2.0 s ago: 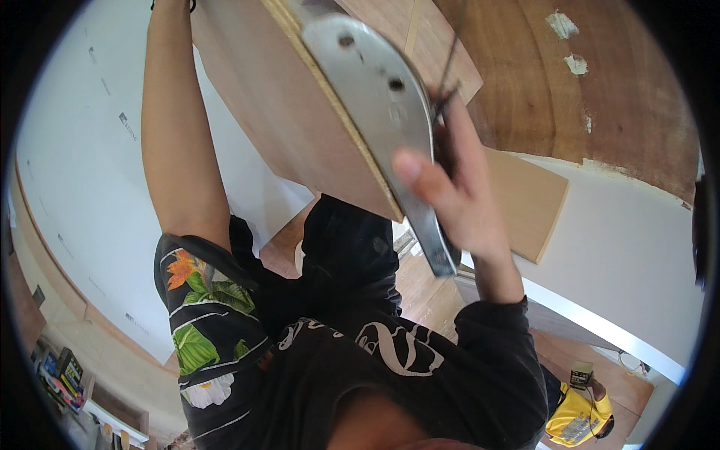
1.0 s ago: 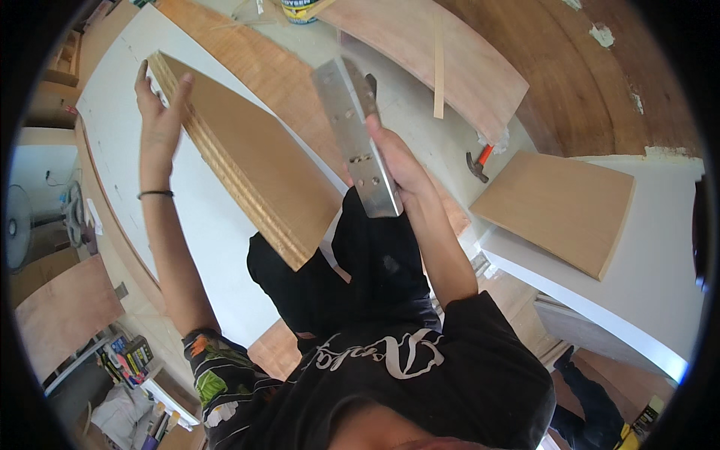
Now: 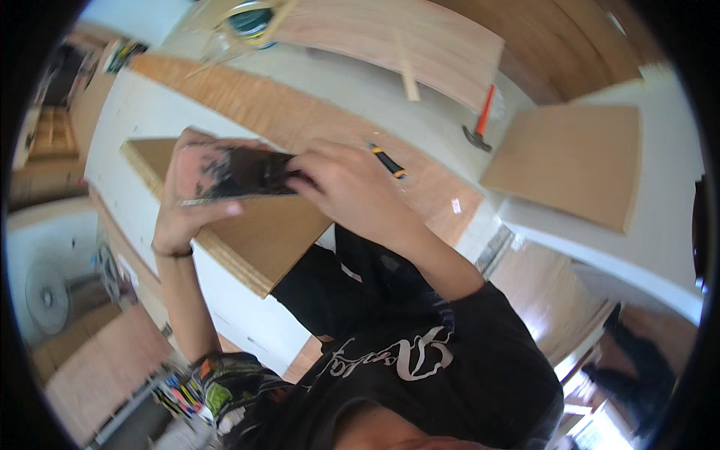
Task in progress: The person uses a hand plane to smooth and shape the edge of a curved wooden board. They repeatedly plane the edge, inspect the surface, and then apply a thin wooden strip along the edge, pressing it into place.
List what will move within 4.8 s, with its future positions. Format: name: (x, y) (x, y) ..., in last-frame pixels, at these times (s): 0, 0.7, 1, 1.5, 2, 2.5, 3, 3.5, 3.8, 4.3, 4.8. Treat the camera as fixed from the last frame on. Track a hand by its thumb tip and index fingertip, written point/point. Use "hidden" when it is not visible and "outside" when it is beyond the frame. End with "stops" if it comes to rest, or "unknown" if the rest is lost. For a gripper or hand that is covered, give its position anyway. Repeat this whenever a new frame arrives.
veneered plywood board: (253, 225) (253, 225) (253, 225) (241, 203) (240, 201) (231, 194) (231, 194) (247, 190) (251, 195) (252, 182) (251, 180)
metal hand plane: (248, 172) (248, 183) (214, 161) (463, 183) (393, 212) stops
left hand: (241, 209)/(217, 144) (223, 213)/(204, 146) (207, 170)/(185, 119) (149, 162)/(121, 157) (151, 166)/(136, 165) (143, 165)/(146, 160) (143, 152)/(146, 153) (115, 146)/(129, 130) (116, 152)/(135, 131) (115, 150)/(141, 120) (114, 146)/(139, 115)
right hand: (296, 184)/(297, 172) (372, 173)/(374, 119) (250, 203)/(261, 135) (448, 197)/(464, 193) (426, 193)/(434, 184) (283, 291)/(273, 253) (291, 271)/(267, 241) (211, 178)/(203, 166) (151, 166)/(144, 158) (155, 126)/(153, 112) (144, 138)/(144, 131)

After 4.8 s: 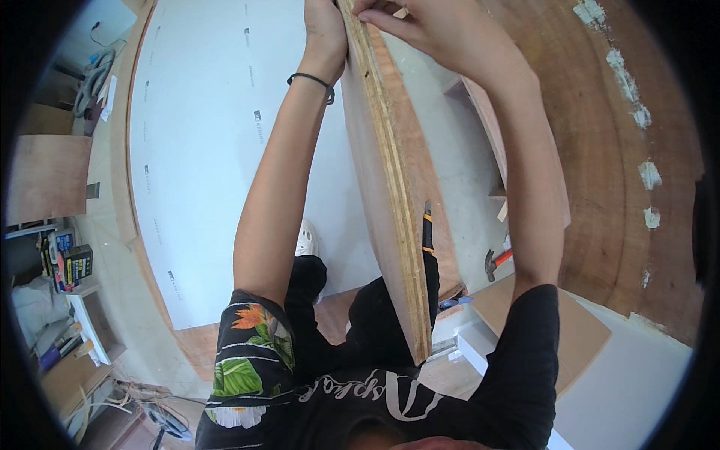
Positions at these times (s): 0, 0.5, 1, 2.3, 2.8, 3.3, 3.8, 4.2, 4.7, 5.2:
veneered plywood board: (386, 180) (391, 185) (398, 186) (405, 186) (407, 188) (407, 189) (414, 191) (408, 196) (410, 193) (414, 192)
right hand: (370, 13)/(372, 6) outside (397, 1)/outside (441, 89)/(428, 75) (430, 102)/(443, 98) (457, 80)/(457, 69) (415, 19)/(416, 11) (406, 13)/(414, 9) (407, 21)/(422, 12) (440, 9)/(454, 24)

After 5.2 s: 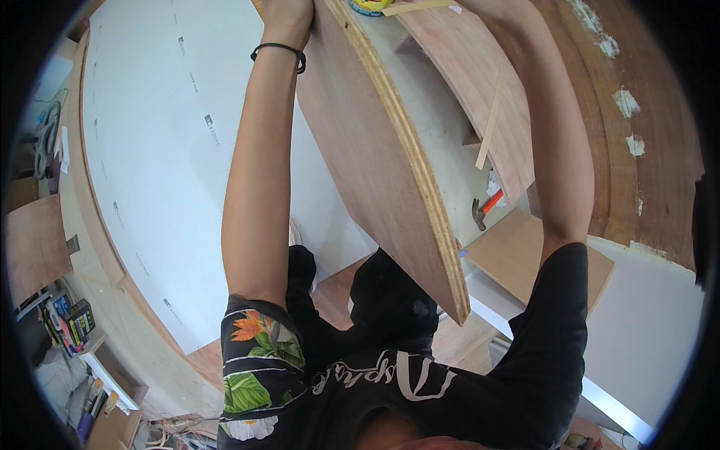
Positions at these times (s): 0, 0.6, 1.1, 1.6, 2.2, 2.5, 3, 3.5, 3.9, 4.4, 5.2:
veneered plywood board: (380, 160) (380, 160) (380, 164) (378, 158) (372, 163) (365, 157) (372, 168) (355, 171) (352, 166) (341, 153) (336, 174)
thin wooden edging strip: (492, 121) (492, 121) (492, 121) (492, 121) (492, 121) (492, 121) (492, 121) hidden hidden hidden (485, 106)
right hand: outside outside outside outside outside outside outside outside outside outside (465, 139)/(479, 141)

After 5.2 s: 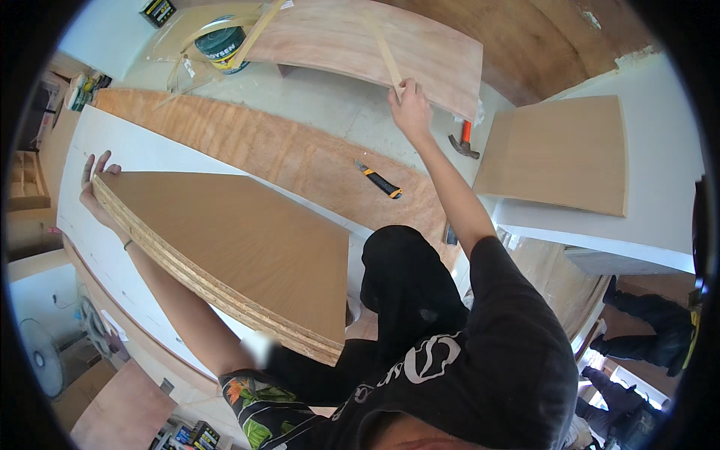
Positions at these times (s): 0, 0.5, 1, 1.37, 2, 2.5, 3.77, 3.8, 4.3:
veneered plywood board: (248, 247) (241, 246) (224, 235) (218, 235) (258, 307) (260, 286) (245, 286) stops
thin wooden edging strip: (385, 53) (380, 46) (394, 36) (284, 61) (105, 274) (144, 276) (82, 205) (109, 283) (171, 309)
left hand: (89, 183)/(95, 156) (91, 187)/(104, 156) (93, 163)/(107, 124) (65, 156)/(110, 111) (49, 182)/(68, 133) (57, 166)/(59, 150) (54, 167)/(64, 145) (52, 168)/(62, 145) (48, 173)/(59, 143)
right hand: (385, 98)/(400, 88) (399, 82)/(396, 89) (397, 72)/(365, 73) (164, 171)/(189, 132) (118, 258)/(163, 240) (155, 226)/(154, 202) (118, 165)/(144, 151) (120, 172)/(143, 155) (231, 310)/(204, 330)

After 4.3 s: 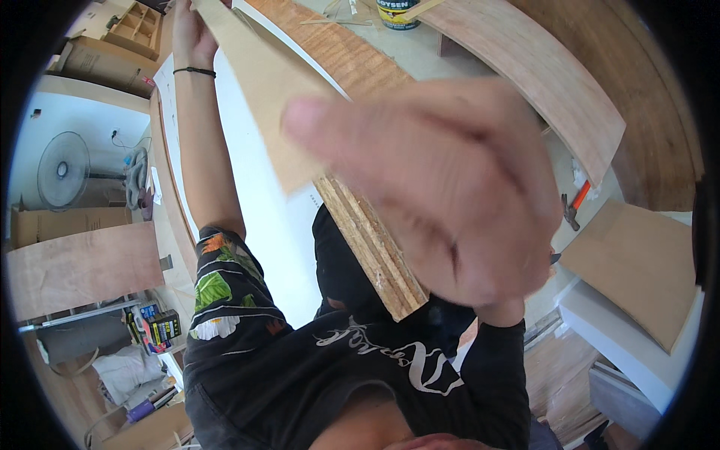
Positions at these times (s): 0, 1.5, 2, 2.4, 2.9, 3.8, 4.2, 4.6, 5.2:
veneered plywood board: (349, 202) (358, 156) (377, 155) (386, 150) (388, 140) (393, 156) (397, 159) (394, 159) (379, 154)
thin wooden edging strip: (259, 77) (277, 155) (271, 159) (273, 159) (273, 158) (261, 166) (262, 166) (270, 166) (273, 166)
left hand: (177, 6)/outside (190, 15)/outside stops
right hand: (328, 157)/(290, 117) (389, 325)/(395, 320) (376, 331)/(381, 328) (383, 330)/(387, 328) (385, 330)/(387, 326) (372, 329)/(400, 306) (375, 329)/(434, 292) (377, 322)/(403, 289) (374, 324)/(388, 303)

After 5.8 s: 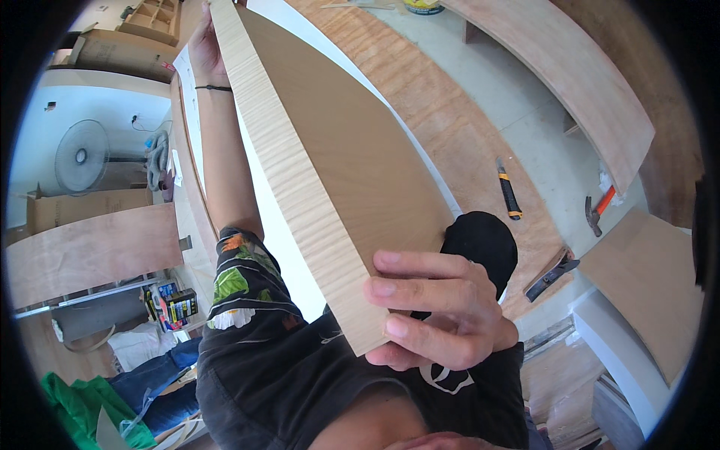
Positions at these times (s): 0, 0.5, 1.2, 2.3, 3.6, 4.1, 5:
veneered plywood board: (343, 157) (344, 164) (329, 154) (331, 148) (325, 196) (325, 202) (323, 208)
thin wooden edging strip: (285, 165) (292, 175) (296, 178) (275, 178) (253, 172) (256, 179) (247, 196)
left hand: (198, 9)/outside (203, 10)/outside (201, 18)/outside (203, 17)/outside (203, 14)/outside (204, 18)/(232, 0) (199, 11)/outside
right hand: (358, 346)/(387, 325) (358, 359)/(380, 323) (390, 374)/(326, 177) (375, 365)/(319, 198) (275, 123)/(261, 62) (270, 132)/(263, 64) (247, 81)/(247, 52)

